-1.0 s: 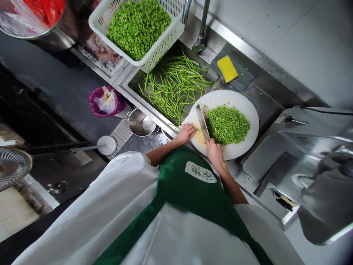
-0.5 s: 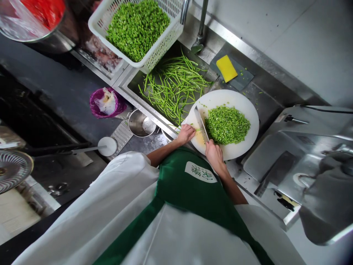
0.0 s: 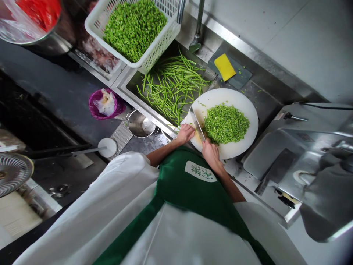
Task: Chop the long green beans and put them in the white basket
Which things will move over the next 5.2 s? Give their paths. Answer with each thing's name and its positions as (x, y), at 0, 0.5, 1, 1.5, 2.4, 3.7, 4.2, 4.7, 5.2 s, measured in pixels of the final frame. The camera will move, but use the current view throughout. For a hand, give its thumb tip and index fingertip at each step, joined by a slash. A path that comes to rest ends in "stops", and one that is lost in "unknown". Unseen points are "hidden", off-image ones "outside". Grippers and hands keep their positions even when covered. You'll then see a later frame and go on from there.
steel cleaver: (197, 124) (213, 123) (231, 130) (257, 132) (245, 146) (226, 151) (192, 118) (130, 11) (137, 32)
portion of chopped green beans: (226, 124) (226, 124) (226, 124) (240, 126) (236, 127) (239, 129) (200, 91) (122, 13) hidden
left hand: (195, 131)/(195, 132) (200, 126)/(201, 126) (205, 128)/(205, 126) (221, 117)/(219, 107) (219, 141)/(218, 123) (232, 151)/(235, 137) (199, 114)/(200, 96) (133, 17)/(125, 6) outside/(121, 2)
right hand: (204, 143)/(206, 144) (215, 143)/(215, 144) (230, 151)/(229, 153) (253, 149)/(253, 149) (238, 156)/(237, 162) (220, 152)/(221, 156) (182, 115)/(186, 124) (131, 30)/(135, 34) (144, 58)/(151, 63)

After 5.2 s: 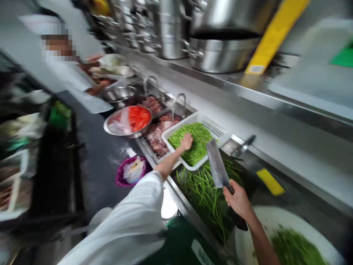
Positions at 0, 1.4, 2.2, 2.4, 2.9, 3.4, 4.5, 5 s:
steel cleaver: (218, 166) outside outside outside outside hidden hidden outside
portion of chopped green beans: (295, 249) outside outside outside outside outside hidden hidden
left hand: (197, 136)/(197, 136) (310, 254)/(303, 236) outside/(290, 260) outside outside outside (231, 184)/(232, 183) outside/(306, 254)
right hand: (225, 191)/(229, 193) outside outside outside outside unknown

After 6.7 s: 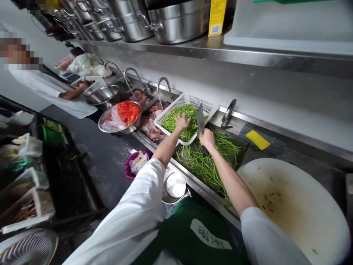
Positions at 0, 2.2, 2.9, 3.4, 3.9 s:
steel cleaver: (201, 120) hidden hidden (271, 198) (272, 198)
bunch of long green beans: hidden hidden hidden (209, 152) (202, 167)
left hand: (190, 118)/(186, 113) (190, 122)/(185, 117) (175, 125)/(177, 125) (207, 161)/(213, 153) (199, 175)/(203, 172)

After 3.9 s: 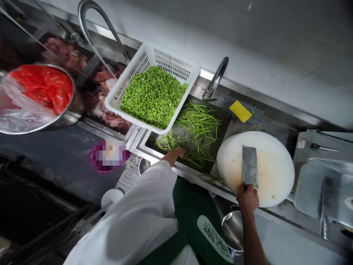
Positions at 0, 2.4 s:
bunch of long green beans: (185, 149) (198, 133)
left hand: (184, 159)/(187, 155) (199, 143)/(196, 131)

